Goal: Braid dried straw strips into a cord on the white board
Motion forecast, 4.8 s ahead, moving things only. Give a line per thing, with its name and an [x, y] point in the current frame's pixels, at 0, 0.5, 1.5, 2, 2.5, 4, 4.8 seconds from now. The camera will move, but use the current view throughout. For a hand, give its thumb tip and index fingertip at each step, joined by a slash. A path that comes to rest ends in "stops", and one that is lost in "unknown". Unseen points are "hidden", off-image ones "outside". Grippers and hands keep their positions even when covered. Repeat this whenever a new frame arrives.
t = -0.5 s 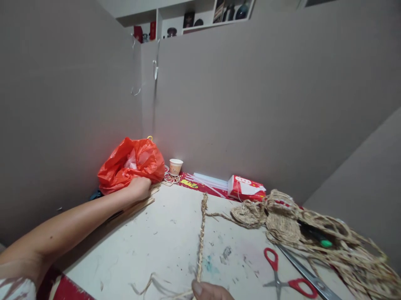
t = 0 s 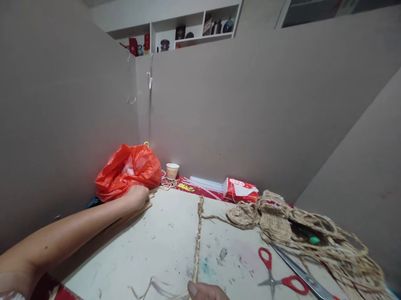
braided straw cord: hidden [199, 247] [198, 240] [200, 231] [200, 244] [195, 245] [192, 246]
flat dried straw strip: [137, 212] [147, 261] outside [184, 299] [119, 213] [127, 241] [127, 241]
left hand: [145, 199]/[145, 202] [174, 236]/[169, 236] [183, 284]/[184, 283] [192, 264]/[184, 268] [144, 207]/[142, 206] [184, 282]/[183, 296] [185, 285]/[180, 289]

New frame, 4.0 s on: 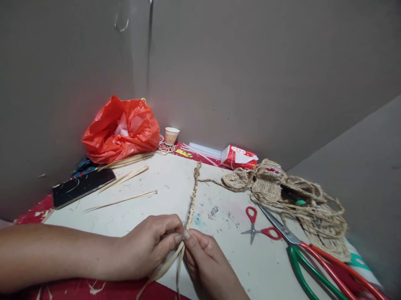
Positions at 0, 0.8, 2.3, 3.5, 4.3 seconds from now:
braided straw cord: [192, 204] [188, 205] [194, 212] [189, 212] [189, 214]
left hand: [180, 235]/[178, 245] [180, 236]/[174, 239] [178, 237]/[182, 220] [185, 246]/[177, 258] [185, 252]/[180, 263]
right hand: [182, 230]/[188, 256] [178, 241]/[196, 257] [183, 235]/[179, 258] [190, 251]/[192, 273] [179, 269]/[175, 278]

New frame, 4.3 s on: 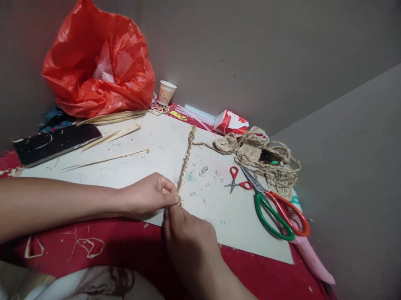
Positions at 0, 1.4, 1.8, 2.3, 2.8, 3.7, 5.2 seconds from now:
left hand: [181, 201]/[176, 210] [181, 199]/[173, 206] [181, 196]/[174, 206] [174, 192]/[165, 204] [169, 244]/[167, 243] [176, 196]/[176, 206] [186, 201]/[177, 208]
right hand: [173, 215]/[168, 221] [181, 212]/[176, 218] [174, 191]/[176, 209] [179, 192]/[185, 215] [182, 194]/[180, 213] [178, 196]/[180, 214] [165, 225]/[167, 240]

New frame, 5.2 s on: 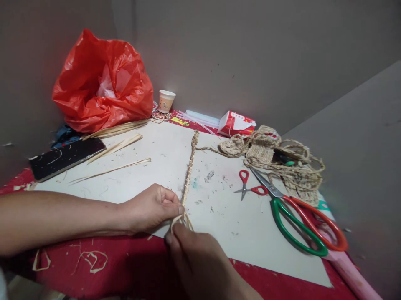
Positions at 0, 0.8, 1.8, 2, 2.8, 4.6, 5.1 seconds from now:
braided straw cord: [188, 177] [185, 174] [193, 175] [195, 173] [198, 173] [194, 174] [189, 172]
flat dried straw strip: [112, 170] [112, 170] [119, 187] [120, 222] [156, 248] [152, 245] [158, 245]
left hand: [189, 211]/[180, 218] [192, 214]/[181, 221] [147, 163]/[146, 164] [175, 192]/[169, 191] [203, 210]/[186, 205] unknown

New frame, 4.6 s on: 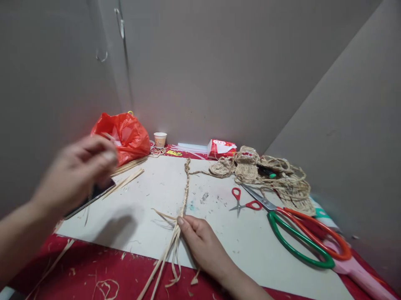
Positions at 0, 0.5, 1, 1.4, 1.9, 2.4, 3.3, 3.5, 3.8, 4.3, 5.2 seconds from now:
braided straw cord: [185, 197] [180, 196] [176, 196] [179, 194] [177, 196] [178, 197] [184, 199] [184, 197] [183, 197] [184, 198] [185, 200]
flat dried straw strip: [158, 263] [158, 258] [144, 266] [149, 266] [150, 264] hidden hidden hidden hidden hidden hidden

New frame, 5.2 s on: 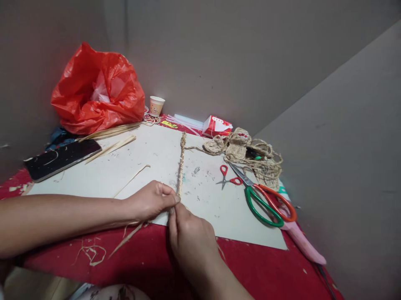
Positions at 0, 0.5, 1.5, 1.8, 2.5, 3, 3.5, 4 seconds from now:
left hand: [182, 201]/[177, 210] [185, 199]/[175, 208] [164, 212]/[163, 213] [155, 245]/[162, 234] [177, 204]/[181, 215] [180, 204]/[175, 212] [190, 207]/[177, 216] [189, 207]/[178, 215]
right hand: [173, 212]/[170, 214] [199, 201]/[192, 198] [173, 194]/[177, 214] [172, 198]/[171, 213] [181, 202]/[183, 216] [180, 206]/[183, 222] [180, 212]/[178, 228] [203, 227]/[197, 234]

